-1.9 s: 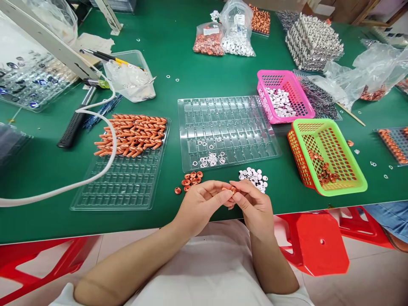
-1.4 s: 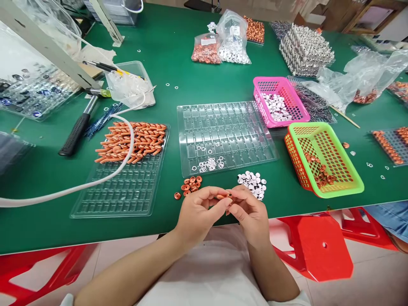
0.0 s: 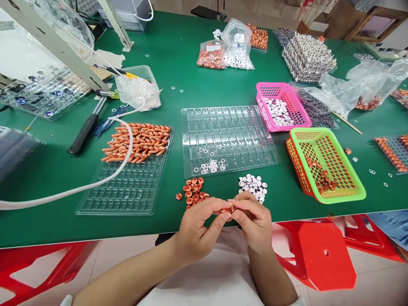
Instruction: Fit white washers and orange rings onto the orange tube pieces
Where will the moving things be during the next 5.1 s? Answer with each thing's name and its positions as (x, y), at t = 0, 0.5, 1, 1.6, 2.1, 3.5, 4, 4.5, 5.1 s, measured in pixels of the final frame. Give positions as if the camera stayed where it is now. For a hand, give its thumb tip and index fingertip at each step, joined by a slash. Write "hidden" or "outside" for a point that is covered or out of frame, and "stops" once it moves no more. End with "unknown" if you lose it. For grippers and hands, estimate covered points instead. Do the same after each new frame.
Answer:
orange tube piece with round cap: (231, 208) (232, 209) (227, 210) (226, 209) (225, 208) (227, 222) (225, 223) (222, 220) (222, 215)
left hand: (226, 214)/(235, 208) (227, 213)/(233, 212) (227, 212)/(227, 209) (226, 208)/(223, 209) (224, 207)/(221, 209) (233, 238)/(235, 210) (232, 237)/(232, 211) (229, 231)/(229, 208) (227, 227)/(228, 202)
right hand: (233, 214)/(233, 204) (232, 214)/(231, 205) (229, 217)/(223, 206) (227, 213)/(223, 205) (227, 214)/(221, 199) (229, 225)/(223, 216) (227, 228)/(220, 218) (224, 227)/(217, 215) (222, 220)/(217, 209)

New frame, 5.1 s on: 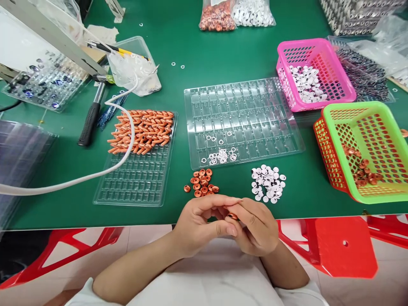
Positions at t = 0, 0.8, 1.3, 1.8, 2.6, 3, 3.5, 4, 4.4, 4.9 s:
orange tube piece with round cap: (233, 217) (238, 225) (233, 230) (239, 205) (241, 201) (237, 206) (243, 208) (240, 207) (240, 211) (241, 213)
left hand: (239, 230)/(239, 202) (242, 237)/(253, 207) (239, 240)/(246, 212) (247, 223)/(249, 194) (241, 205)/(249, 197) (239, 212)/(243, 204) (236, 210)/(239, 197) (232, 212)/(246, 212) (233, 212)/(244, 210) (233, 215)/(244, 215)
right hand: (233, 221)/(226, 210) (239, 228)/(232, 216) (234, 235)/(226, 218) (241, 209)/(234, 203) (250, 194)/(241, 208) (245, 215)/(245, 192) (247, 214)/(239, 199) (245, 215)/(236, 198) (244, 214)/(239, 202) (245, 216)/(242, 205)

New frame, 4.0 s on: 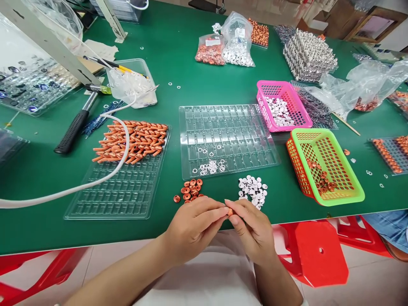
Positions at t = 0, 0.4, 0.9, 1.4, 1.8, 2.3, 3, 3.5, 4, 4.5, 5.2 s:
left hand: (222, 216)/(235, 214) (223, 217)/(233, 213) (223, 218)/(233, 217) (222, 219)/(233, 219) (221, 220)/(233, 218) (221, 220)/(234, 220) (220, 222)/(232, 222) stops
right hand: (234, 219)/(226, 203) (233, 219)/(229, 207) (234, 221)/(232, 209) (235, 220)/(231, 208) (234, 222)/(232, 209) (235, 223)/(233, 210) (234, 224)/(231, 211) stops

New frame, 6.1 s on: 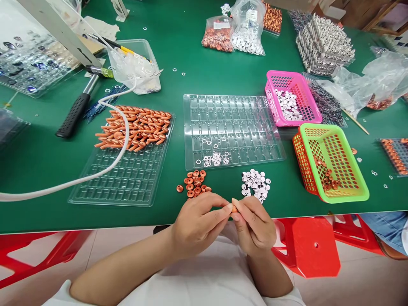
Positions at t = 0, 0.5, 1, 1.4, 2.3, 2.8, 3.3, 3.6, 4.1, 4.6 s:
orange tube piece with round cap: (234, 209) (234, 207) (234, 209) (233, 210) (238, 212) (240, 214) (239, 215) (238, 211) (236, 210) (239, 209)
left hand: (226, 213)/(234, 213) (225, 210)/(238, 206) (227, 211)/(237, 208) (228, 213)/(240, 210) (224, 214)/(237, 216) (226, 216)/(239, 218) (236, 224)/(240, 208) (225, 216)/(239, 214) stops
right hand: (237, 215)/(235, 202) (236, 211)/(232, 198) (233, 212)/(229, 198) (233, 215)/(223, 199) (239, 217)/(229, 207) (241, 220)/(231, 207) (242, 222)/(231, 211) (239, 218)/(229, 205) (235, 218)/(232, 197) (238, 215)/(234, 198)

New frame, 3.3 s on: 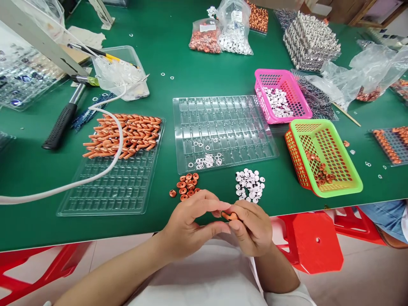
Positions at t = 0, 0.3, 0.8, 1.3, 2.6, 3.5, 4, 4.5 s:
left hand: (227, 226)/(231, 209) (217, 218)/(230, 216) (218, 219)/(228, 218) (216, 216)/(231, 212) (225, 220)/(223, 217) (224, 224)/(221, 222) (225, 222)/(223, 223) (226, 223)/(227, 221)
right hand: (234, 223)/(223, 213) (231, 219)/(220, 206) (228, 219)/(223, 199) (231, 216)/(224, 199) (230, 223)/(221, 202) (230, 227)/(223, 207) (231, 225)/(222, 205) (233, 222)/(222, 204)

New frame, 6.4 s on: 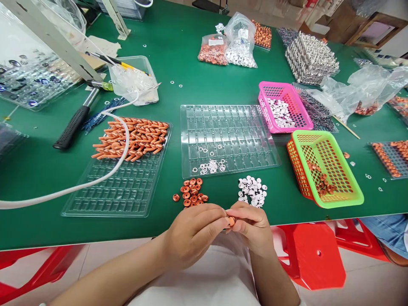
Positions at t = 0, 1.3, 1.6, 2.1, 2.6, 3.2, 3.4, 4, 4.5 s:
left hand: (219, 226)/(234, 224) (216, 224)/(231, 222) (215, 222)/(230, 220) (219, 224)/(229, 220) (215, 221)/(231, 215) (217, 220)/(231, 216) (215, 221)/(230, 216) (213, 221)/(229, 216) (213, 221)/(229, 220)
right hand: (234, 227)/(230, 213) (231, 227)/(228, 211) (230, 224)/(227, 208) (230, 223)/(223, 211) (230, 222)/(222, 206) (230, 223)/(223, 204) (231, 223)/(223, 204) (229, 222)/(222, 205) (232, 220)/(223, 210)

